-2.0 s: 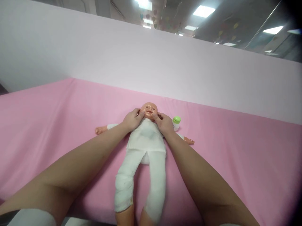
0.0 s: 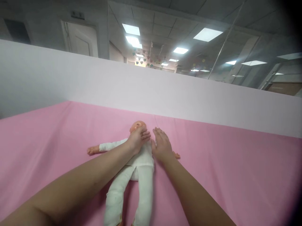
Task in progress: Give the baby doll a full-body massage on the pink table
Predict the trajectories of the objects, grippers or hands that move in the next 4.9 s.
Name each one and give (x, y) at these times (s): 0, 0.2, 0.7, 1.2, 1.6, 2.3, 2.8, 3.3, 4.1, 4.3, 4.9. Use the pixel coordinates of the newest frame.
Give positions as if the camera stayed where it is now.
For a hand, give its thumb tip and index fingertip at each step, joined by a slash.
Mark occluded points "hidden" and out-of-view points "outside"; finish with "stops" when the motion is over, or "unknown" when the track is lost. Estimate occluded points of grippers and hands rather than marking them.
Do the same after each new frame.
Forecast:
left hand: (145, 127)/(148, 130) (136, 127)/(146, 132) (132, 123)/(147, 129) (126, 118)/(141, 124) (135, 124)/(151, 131) (133, 125)/(149, 130) (130, 124)/(144, 129) (135, 127)/(151, 133) (138, 127)/(152, 134) (136, 125)/(150, 131) (136, 125)/(153, 132)
right hand: (152, 141)/(153, 130) (128, 161)/(132, 136) (122, 171)/(129, 140) (127, 168)/(131, 140) (122, 173)/(130, 139) (122, 182)/(127, 146) (131, 163)/(135, 139) (126, 173)/(131, 142) (125, 172)/(134, 140) (127, 162)/(136, 137) (126, 167)/(134, 136)

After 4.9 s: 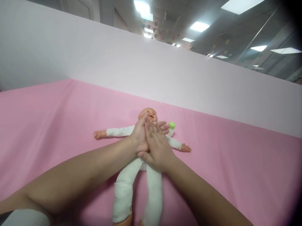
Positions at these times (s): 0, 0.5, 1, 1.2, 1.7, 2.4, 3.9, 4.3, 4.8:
left hand: (148, 111)/(166, 121) (141, 130)/(141, 132) (140, 138)/(141, 133) (141, 138)/(142, 132) (150, 184)/(165, 164) (140, 131)/(142, 125) (142, 136)/(144, 127) (141, 135)/(144, 129) (142, 137)/(143, 129)
right hand: (136, 156)/(145, 124) (148, 181)/(139, 157) (146, 168)/(140, 143) (153, 146)/(149, 132) (161, 148)/(154, 132) (146, 197)/(132, 172) (160, 143)/(153, 132) (145, 189)/(130, 179) (151, 148)/(148, 132)

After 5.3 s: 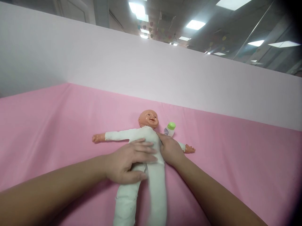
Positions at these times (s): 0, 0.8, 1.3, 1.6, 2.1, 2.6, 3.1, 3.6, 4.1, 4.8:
left hand: (146, 180)/(160, 162) (141, 142)/(144, 129) (141, 142)/(145, 130) (141, 142)/(145, 131) (123, 142)/(125, 133) (109, 135)/(103, 133) (108, 127)/(106, 126) (108, 128)/(108, 124) stops
right hand: (161, 144)/(153, 134) (164, 148)/(154, 134) (139, 209)/(124, 183) (145, 162)/(145, 136) (161, 153)/(167, 140) (182, 151)/(181, 145) (187, 143)/(186, 141) (191, 140)/(191, 134) (189, 142)/(189, 139) (189, 145)/(187, 139)

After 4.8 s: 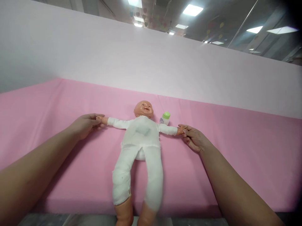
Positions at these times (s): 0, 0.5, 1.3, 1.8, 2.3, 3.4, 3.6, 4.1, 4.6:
right hand: (182, 130)/(181, 126) (182, 126)/(182, 130) (180, 130)/(182, 135) (181, 132)/(180, 130) (182, 127)/(181, 134) (183, 130)/(182, 125) (181, 130)/(182, 128) (183, 124)/(182, 128) (177, 131)/(181, 130)

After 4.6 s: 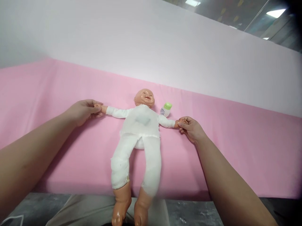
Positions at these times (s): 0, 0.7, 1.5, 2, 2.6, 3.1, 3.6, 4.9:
left hand: (101, 108)/(102, 106) (103, 107)/(101, 102) (131, 124)/(138, 117) unknown
right hand: (177, 123)/(181, 121) (179, 120)/(180, 115) (156, 126)/(151, 121) (173, 113)/(176, 107) (166, 119)/(172, 107) (166, 117)/(170, 107) unknown

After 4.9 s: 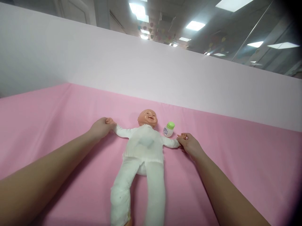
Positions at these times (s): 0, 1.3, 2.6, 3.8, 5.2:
left hand: (117, 125)/(113, 125) (119, 129)/(117, 130) (119, 126)/(117, 127) (122, 125)/(121, 124) unknown

